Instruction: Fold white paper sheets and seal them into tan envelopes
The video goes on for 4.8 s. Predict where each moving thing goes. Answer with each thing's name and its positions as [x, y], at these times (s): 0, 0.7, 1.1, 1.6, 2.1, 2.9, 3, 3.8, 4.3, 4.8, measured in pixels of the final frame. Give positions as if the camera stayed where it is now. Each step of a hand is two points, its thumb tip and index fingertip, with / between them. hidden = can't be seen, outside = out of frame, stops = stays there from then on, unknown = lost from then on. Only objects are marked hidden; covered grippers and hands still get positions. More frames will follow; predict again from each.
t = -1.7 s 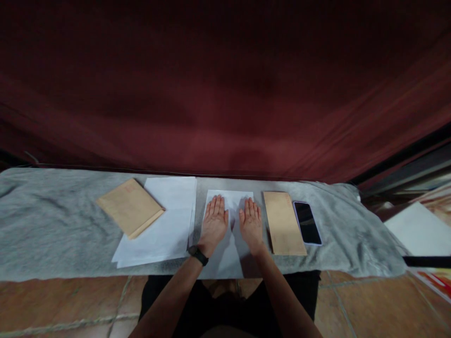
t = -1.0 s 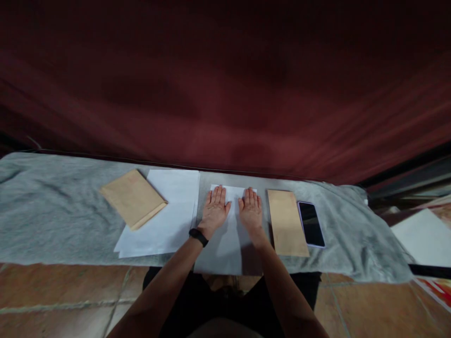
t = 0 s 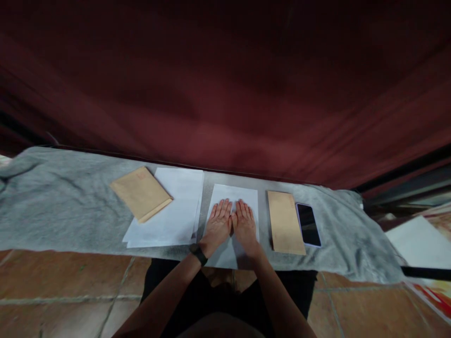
left hand: [228, 218]/[231, 204] [228, 234]/[227, 215] [229, 261]/[243, 247] [233, 250]/[250, 244] [236, 245]/[243, 237] [234, 254]/[235, 233] [234, 253]/[233, 232] [234, 253]/[234, 233] [233, 242]/[235, 226] [229, 230]/[233, 212]
right hand: [235, 217]/[235, 205] [245, 217]/[251, 205] [246, 217]/[251, 205] [247, 209]/[252, 198] [243, 215]/[243, 204] [243, 235]/[246, 219] [245, 237]/[249, 221] [247, 237]/[252, 221] [247, 236]/[252, 221] [233, 229]/[237, 215]

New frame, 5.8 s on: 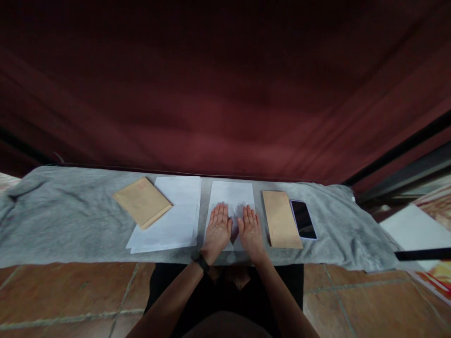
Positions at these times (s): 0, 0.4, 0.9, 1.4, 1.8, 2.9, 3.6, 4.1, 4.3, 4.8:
left hand: [229, 221]/[227, 206] [228, 213]/[228, 200] [227, 211]/[220, 199] [221, 210]/[214, 200] [231, 202]/[232, 192] [230, 196]/[223, 185] [239, 232]/[238, 217] [231, 244]/[234, 229] stops
right hand: [240, 222]/[244, 209] [234, 213]/[237, 202] [239, 212]/[246, 201] [243, 213]/[251, 203] [236, 202]/[236, 193] [243, 195]/[250, 187] [239, 229]/[240, 215] [241, 234]/[247, 218] stops

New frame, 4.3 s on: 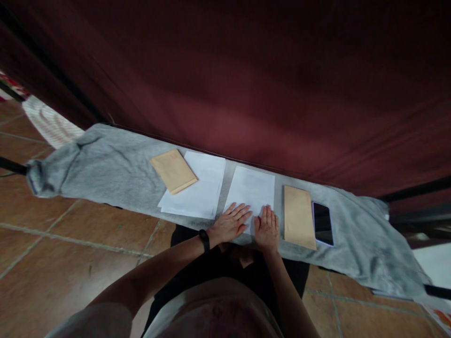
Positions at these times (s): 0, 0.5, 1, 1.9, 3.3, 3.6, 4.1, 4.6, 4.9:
left hand: [246, 227]/[252, 215] [245, 227]/[251, 215] [245, 226]/[250, 212] [237, 216]/[236, 200] [242, 211]/[243, 197] [241, 210]/[241, 195] [252, 208]/[253, 197] [248, 207]/[242, 193] [247, 207]/[240, 192]
right hand: [257, 220]/[265, 207] [257, 221]/[265, 209] [258, 221]/[266, 208] [254, 223]/[264, 210] [258, 217]/[267, 205] [260, 218]/[268, 206] [256, 213]/[258, 202] [259, 214]/[267, 203] [260, 215]/[269, 204]

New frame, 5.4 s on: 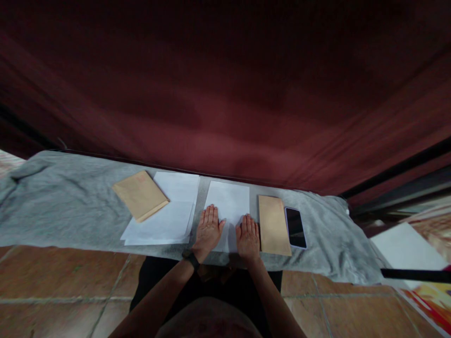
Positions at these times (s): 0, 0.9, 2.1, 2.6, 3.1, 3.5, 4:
left hand: [223, 222]/[217, 208] [221, 204]/[219, 193] [219, 203]/[216, 192] [230, 198]/[230, 188] [225, 195]/[222, 185] [219, 194]/[216, 185] [216, 199]/[213, 189]
right hand: [239, 228]/[244, 216] [238, 209]/[243, 199] [230, 197]/[231, 189] [232, 198]/[232, 189] [233, 198]/[236, 188] [237, 199]/[242, 190] [241, 202]/[246, 193]

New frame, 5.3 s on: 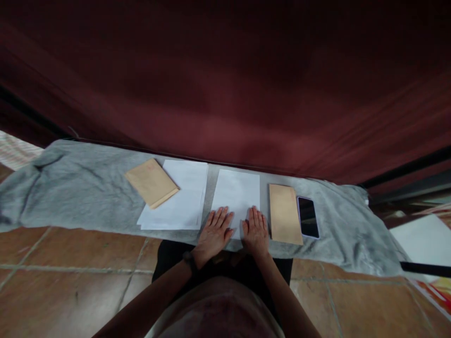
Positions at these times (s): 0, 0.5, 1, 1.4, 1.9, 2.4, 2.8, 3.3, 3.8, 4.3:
white paper sheet: [237, 203] [237, 203] [237, 203] [237, 203] [237, 203] [237, 203] [237, 203] [237, 204] [240, 194] [239, 190]
left hand: [232, 231]/[233, 215] [232, 233]/[235, 217] [232, 237]/[236, 223] [230, 237]/[230, 220] [226, 237]/[223, 218] [216, 237]/[221, 224] [210, 232]/[219, 229] [215, 217]/[216, 217] [216, 190]/[208, 177] [216, 196]/[215, 190]
right hand: [245, 223]/[251, 209] [247, 226]/[254, 212] [235, 243]/[235, 227] [243, 242]/[247, 226] [249, 242]/[254, 227] [251, 242]/[256, 227] [258, 243]/[257, 227] [262, 232]/[262, 219] [259, 211]/[255, 211] [262, 206]/[258, 206]

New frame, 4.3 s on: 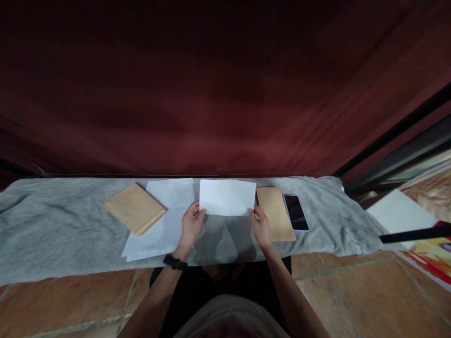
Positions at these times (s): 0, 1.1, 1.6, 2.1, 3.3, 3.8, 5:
white paper sheet: [227, 199] [228, 223] [225, 226] [228, 209] [227, 215] stops
left hand: [205, 209]/[203, 204] [211, 223]/[207, 208] [200, 228]/[205, 224] [204, 220]/[204, 221] [222, 234]/[225, 218] [217, 230]/[212, 215] [221, 220]/[224, 206]
right hand: [251, 210]/[248, 211] [251, 215]/[250, 204] [251, 232]/[245, 228] [251, 220]/[248, 222] [227, 233]/[231, 219] [238, 234]/[246, 219] [225, 213]/[224, 204]

